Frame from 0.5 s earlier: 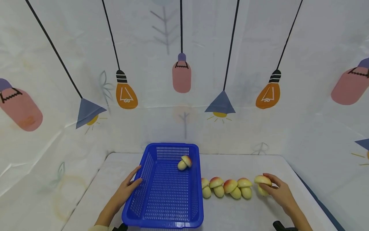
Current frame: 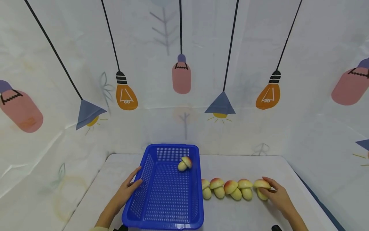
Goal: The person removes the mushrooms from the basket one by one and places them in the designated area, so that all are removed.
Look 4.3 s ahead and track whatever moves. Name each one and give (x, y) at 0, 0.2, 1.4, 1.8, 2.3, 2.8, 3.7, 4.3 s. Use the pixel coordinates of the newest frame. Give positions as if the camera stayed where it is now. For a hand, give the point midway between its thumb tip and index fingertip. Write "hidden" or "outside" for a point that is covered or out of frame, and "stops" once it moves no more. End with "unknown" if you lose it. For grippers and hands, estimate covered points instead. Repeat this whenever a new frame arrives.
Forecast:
right hand: (264, 185) (264, 185) (267, 178) (262, 172) (236, 169) (213, 168) (193, 174) (189, 169)

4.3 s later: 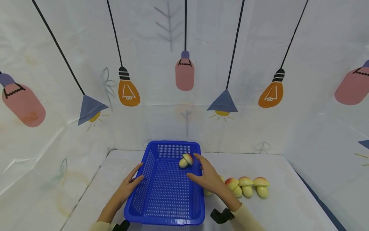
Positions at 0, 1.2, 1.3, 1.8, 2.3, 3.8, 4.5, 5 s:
yellow toy mushroom with red-tinged cap: (186, 160) (186, 160) (186, 160) (184, 161) (180, 160) (170, 169) (160, 175) (158, 175)
right hand: (191, 166) (182, 160) (182, 159) (181, 156) (180, 156) (169, 168) (160, 174) (155, 177)

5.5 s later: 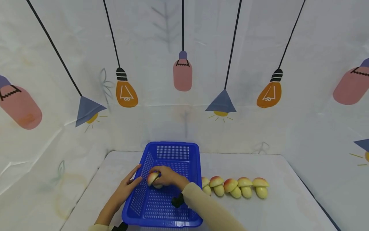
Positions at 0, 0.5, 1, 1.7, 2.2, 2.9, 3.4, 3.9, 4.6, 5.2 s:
yellow toy mushroom with red-tinged cap: (155, 180) (155, 177) (154, 174) (154, 171) (157, 171) (167, 169) (173, 168) (184, 167) (198, 164) (211, 163)
right hand: (150, 181) (151, 180) (150, 174) (152, 170) (155, 170) (166, 167) (172, 167) (185, 164) (200, 162) (214, 160)

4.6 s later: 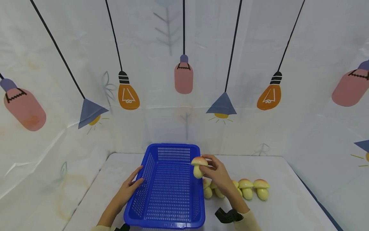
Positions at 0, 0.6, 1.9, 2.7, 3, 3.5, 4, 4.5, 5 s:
yellow toy mushroom with red-tinged cap: (199, 166) (212, 164) (246, 164) (266, 168) (274, 170) (280, 174) (283, 183) (282, 188) (279, 188)
right hand: (201, 163) (215, 162) (251, 161) (272, 167) (279, 170) (286, 175) (289, 182) (286, 186) (282, 186)

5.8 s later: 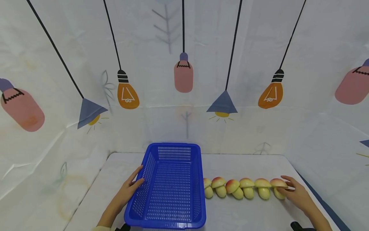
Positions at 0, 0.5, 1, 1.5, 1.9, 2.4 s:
left hand: (142, 175) (140, 173) (131, 170) (129, 170) (129, 168) (127, 168)
right hand: (282, 184) (285, 184) (285, 182) (281, 177) (275, 171) (258, 169)

